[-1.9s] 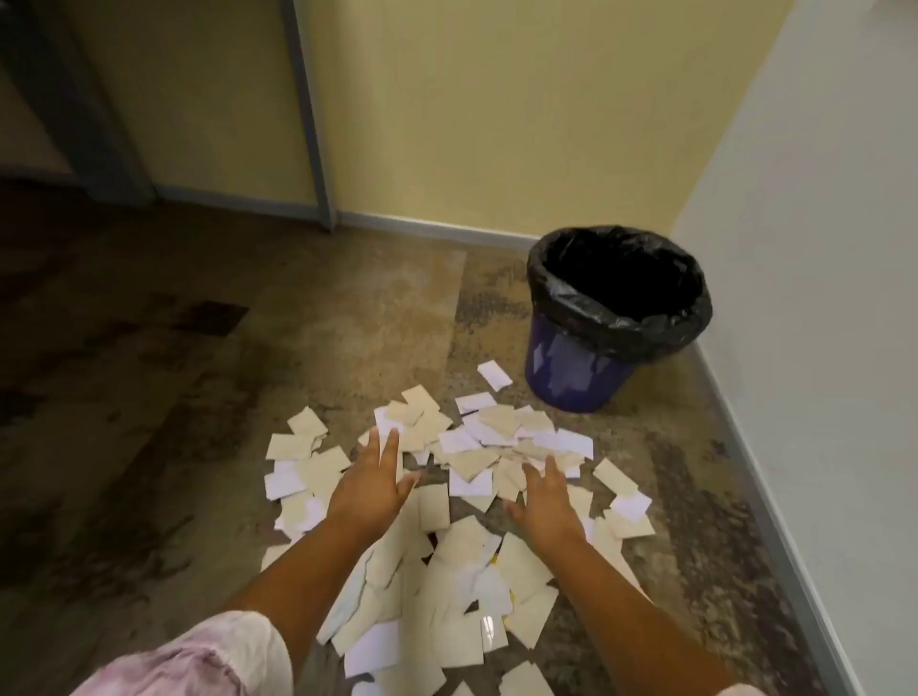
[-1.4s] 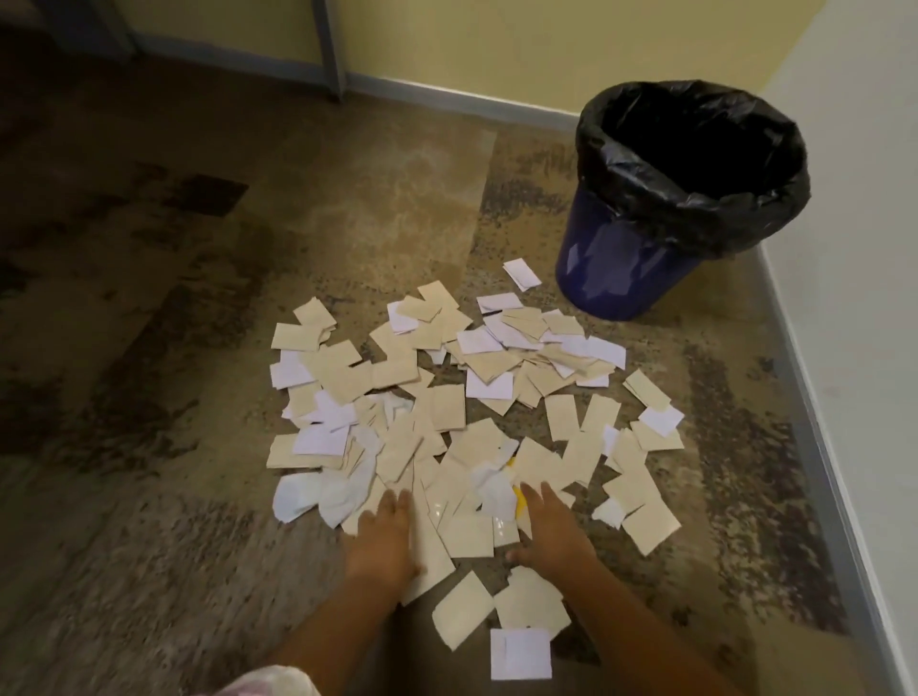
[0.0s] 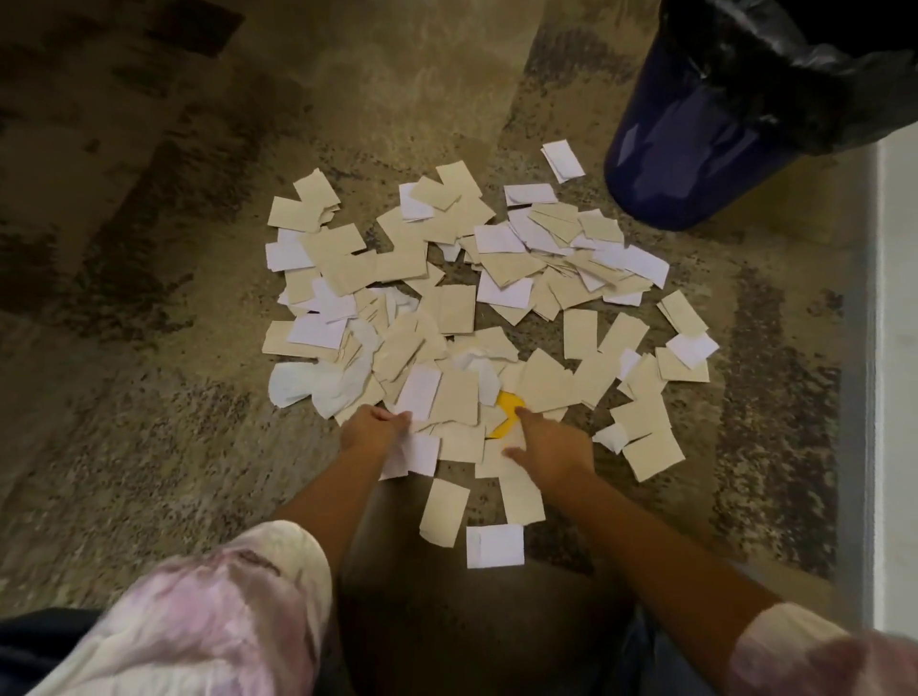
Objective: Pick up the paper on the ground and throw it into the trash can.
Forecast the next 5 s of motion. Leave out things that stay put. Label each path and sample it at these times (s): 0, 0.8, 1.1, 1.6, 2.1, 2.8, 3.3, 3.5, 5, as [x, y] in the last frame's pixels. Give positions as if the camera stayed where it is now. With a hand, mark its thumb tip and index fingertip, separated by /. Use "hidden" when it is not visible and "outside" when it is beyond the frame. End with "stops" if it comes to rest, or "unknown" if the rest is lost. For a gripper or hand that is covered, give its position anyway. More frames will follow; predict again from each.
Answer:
beige paper scraps: [519, 488] [525, 475] [637, 296] [837, 6] hidden hidden hidden hidden hidden
white paper scraps: [415, 453] [441, 465] [448, 465] [455, 481] [454, 488] [479, 464] [471, 438] [467, 427] hidden
white paper piece: [495, 545] [495, 545] [495, 545] [495, 545] [495, 545] [540, 468] [621, 422] [623, 397] hidden
left hand: [408, 411]/[393, 425] [448, 457]/[400, 440] [455, 460]/[404, 435] [449, 471]/[422, 461] [452, 491]/[416, 472] [471, 447]/[450, 452] [461, 425]/[435, 439] [465, 420]/[439, 430] outside
right hand: [505, 445]/[519, 408] [511, 469]/[532, 445] [614, 297]/[642, 279] outside [488, 522]/[500, 469] [528, 470]/[536, 463] [616, 431]/[626, 413] [612, 407]/[617, 401] [614, 370]/[618, 362]

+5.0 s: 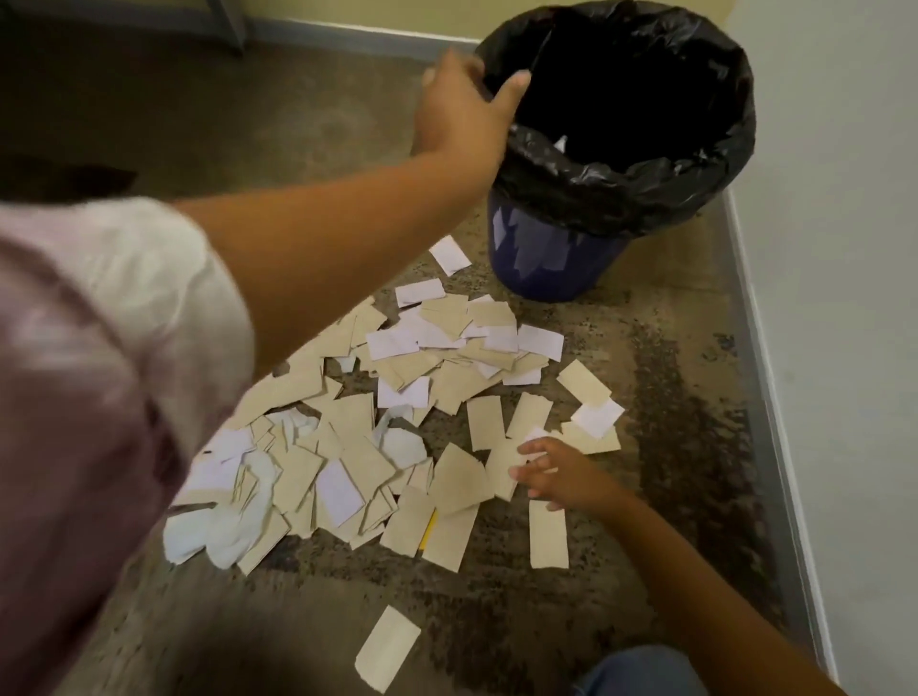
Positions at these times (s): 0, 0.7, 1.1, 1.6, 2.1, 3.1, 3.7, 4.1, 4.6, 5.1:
yellow and beige paper scraps: [427, 530] [427, 530] [433, 513] [437, 510] [438, 514] [440, 478] [458, 207] [557, 74] hidden hidden
beige paper scraps: [548, 534] [542, 546] [506, 471] [496, 477] [495, 475] [503, 392] [591, 114] hidden hidden hidden
left hand: [519, 69]/[483, 71] [405, 664]/[382, 594] [412, 526]/[414, 528] [457, 536]/[397, 488] [454, 531]/[401, 499] [446, 468]/[412, 438] [460, 207]/[453, 207] [554, 13]/[542, 48] [387, 280]/[391, 280] [359, 478]/[301, 470]
right hand: [504, 468]/[514, 454] [536, 527]/[546, 514] [496, 460]/[524, 439] [478, 473]/[498, 448] [473, 464]/[498, 447] [507, 396]/[525, 393] [668, 55]/[644, 89] [797, 104]/[721, 116] [541, 375]/[536, 381] [467, 533]/[490, 484]

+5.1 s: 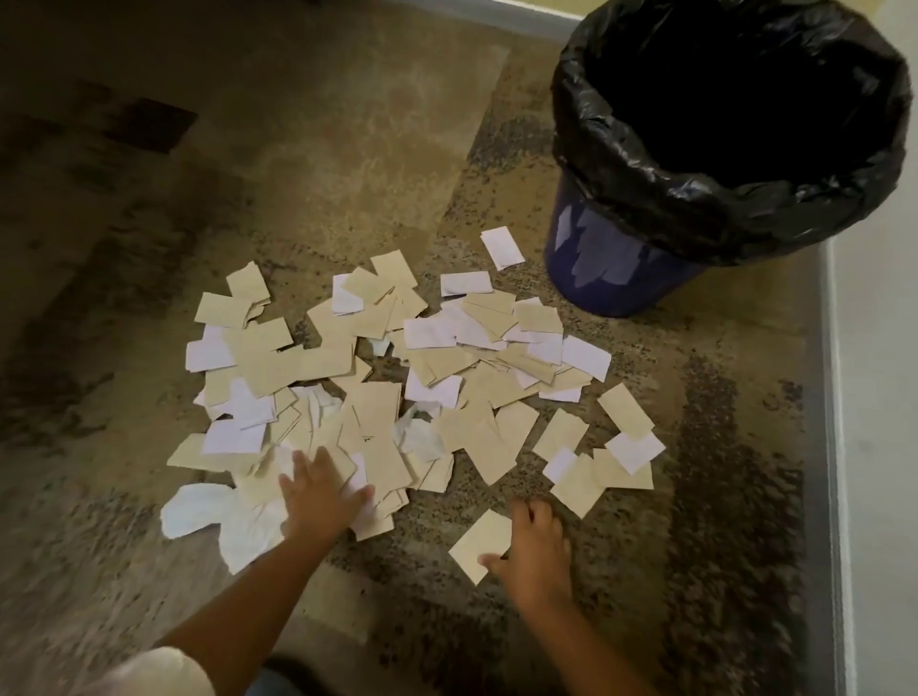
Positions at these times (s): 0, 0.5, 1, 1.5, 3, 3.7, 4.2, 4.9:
bunch of beige and white scraps: [376, 466] [369, 450] [447, 466] [467, 398] [547, 25] hidden hidden hidden
beige paper scraps: [591, 481] [591, 481] [589, 481] [604, 449] hidden hidden hidden hidden
white and beige paper pieces: [559, 465] [559, 465] [559, 465] [559, 465] [559, 465] [547, 487] [530, 487] [467, 552]
left hand: [374, 469]/[318, 448] [377, 479]/[364, 461] [429, 472]/[423, 449] [444, 405]/[441, 387] outside [511, 125]/[499, 146] [360, 453]/[357, 446] [380, 509]/[335, 539]
right hand: [477, 546]/[507, 499] [518, 516]/[501, 511] [564, 499]/[585, 441] [615, 438]/[611, 400] [548, 504]/[537, 460] [570, 505]/[559, 446] [508, 513]/[531, 480] [487, 537]/[504, 515]

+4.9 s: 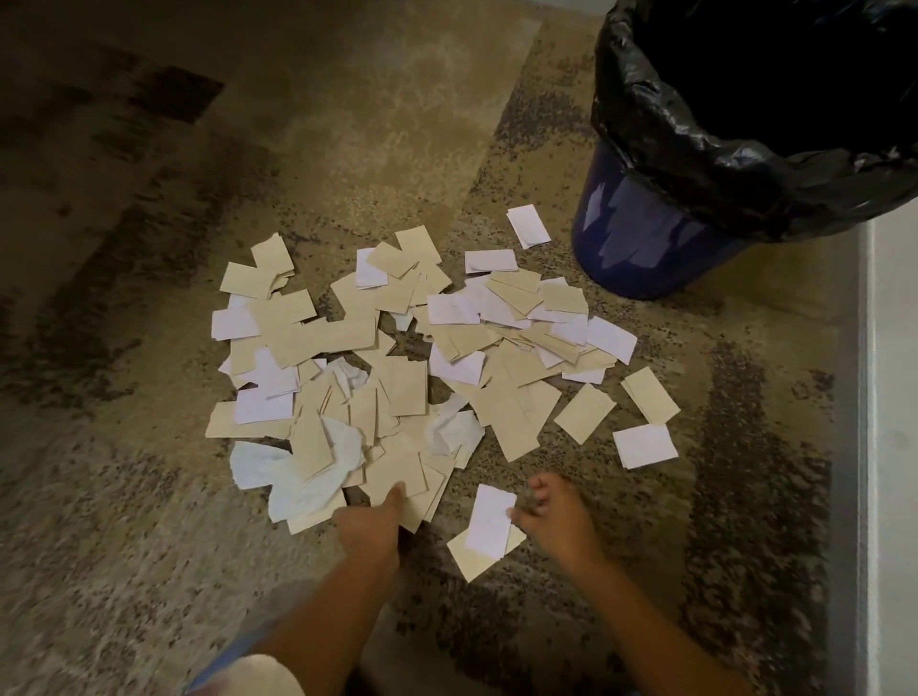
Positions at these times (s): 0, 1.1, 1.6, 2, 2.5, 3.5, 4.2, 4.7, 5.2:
white and beige paper pieces: [491, 524] [475, 588] [559, 474] [880, 41] hidden hidden hidden hidden hidden
bunch of beige scraps: [396, 476] [402, 463] [416, 438] [415, 443] [450, 295] hidden hidden hidden hidden
white and beige paper scraps: [644, 445] [644, 445] [644, 445] [644, 445] [644, 445] [642, 445] [641, 419] [628, 439] [614, 458]
bunch of beige scraps: hidden hidden hidden hidden [455, 456] [455, 456] [455, 456] [464, 452] [534, 411]
left hand: [400, 482]/[354, 510] [410, 484]/[390, 486] [422, 451]/[410, 454] [416, 460]/[415, 458] [437, 306]/[424, 307] [465, 342]/[480, 338] [441, 470]/[415, 456] [455, 466]/[450, 458] [529, 419]/[528, 431]
right hand: [506, 513]/[523, 492] [480, 576]/[480, 540] [540, 471]/[545, 460] [832, 60]/[845, 51] [676, 352]/[701, 330] [638, 441]/[685, 437] [652, 409]/[654, 407] [623, 430]/[639, 408] [607, 449]/[623, 446]

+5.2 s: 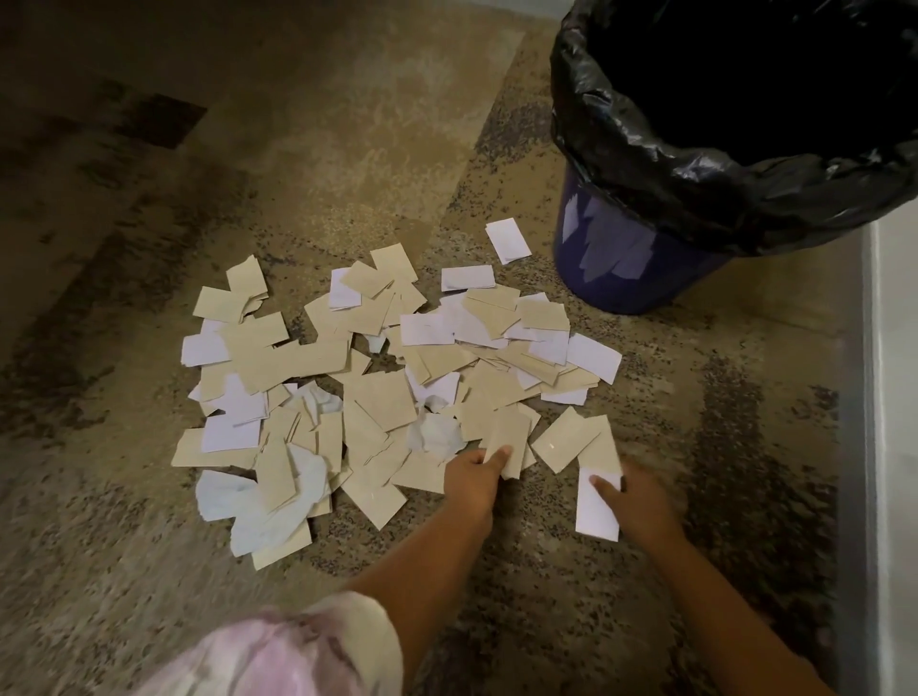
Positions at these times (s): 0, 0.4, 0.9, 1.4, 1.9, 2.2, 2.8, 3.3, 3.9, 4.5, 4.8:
white and beige paper scraps: [598, 485] [629, 490] [596, 454] [577, 471] [585, 468] [586, 467] [800, 52] hidden hidden hidden hidden
bunch of beige scraps: [505, 438] [511, 427] [520, 432] [490, 360] outside hidden hidden hidden hidden hidden hidden
bunch of white and beige scraps: [229, 433] [229, 433] [229, 433] [229, 433] [229, 433] [229, 433] [229, 433] [229, 433] [271, 439] [328, 441] [342, 461]
white tissue with beige scraps: [267, 498] [267, 498] [267, 498] [267, 498] [267, 498] [267, 498] [267, 498] [267, 498] [277, 511] [368, 491] [382, 485]
left hand: [505, 445]/[505, 458] [519, 432]/[510, 442] [525, 443]/[509, 448] [483, 376]/[471, 394] outside outside/[668, 10] [319, 361]/[307, 345] [244, 460]/[191, 462] [270, 463]/[239, 426] [326, 449]/[311, 456] [335, 463]/[329, 453]
right hand: [590, 475]/[610, 471] [629, 480]/[648, 490] [599, 435]/[610, 459] [579, 453]/[583, 451] [578, 454]/[588, 463] [582, 449]/[591, 454] outside/[843, 15] [515, 361]/[531, 352] [284, 536]/[308, 539] [387, 490]/[393, 491] [394, 453]/[399, 465]

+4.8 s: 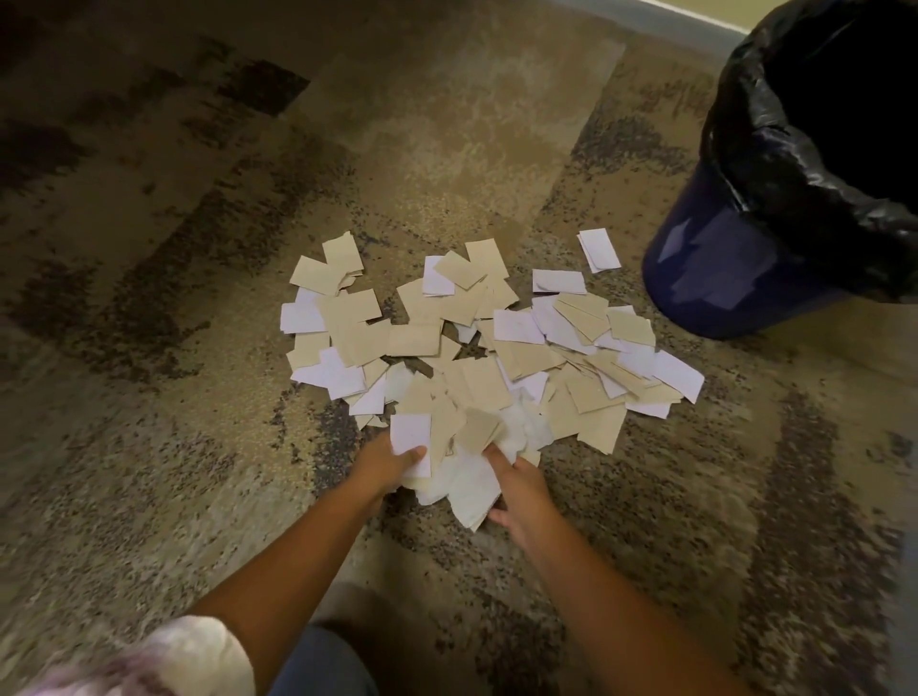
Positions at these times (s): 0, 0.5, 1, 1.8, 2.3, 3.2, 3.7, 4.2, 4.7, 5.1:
bunch of white and beige scraps: [412, 442] [432, 442] [436, 397] [598, 221] [626, 166] [583, 280] stops
white tissue with beige scraps: [473, 471] [500, 467] [591, 444] [904, 236] [895, 176] hidden hidden hidden hidden hidden
large beige paper piece: hidden hidden hidden [422, 468] [422, 468] [422, 468] [422, 468] [430, 465] [446, 466] [442, 472]
left hand: [420, 443]/[409, 433] [444, 452]/[433, 439] [422, 412]/[414, 404] [635, 246]/[619, 233] [676, 158]/[664, 148] [753, 42]/[784, 43] [408, 436]/[389, 423] [433, 470]/[385, 446] [433, 455]/[418, 473] [437, 465]/[420, 467]
right hand: [484, 441]/[482, 454] [484, 431]/[494, 429] [612, 416]/[623, 402] outside outside [584, 490]/[597, 438] [524, 516]/[584, 429] [528, 512]/[580, 429] [524, 516]/[577, 433] [580, 450]/[605, 436]

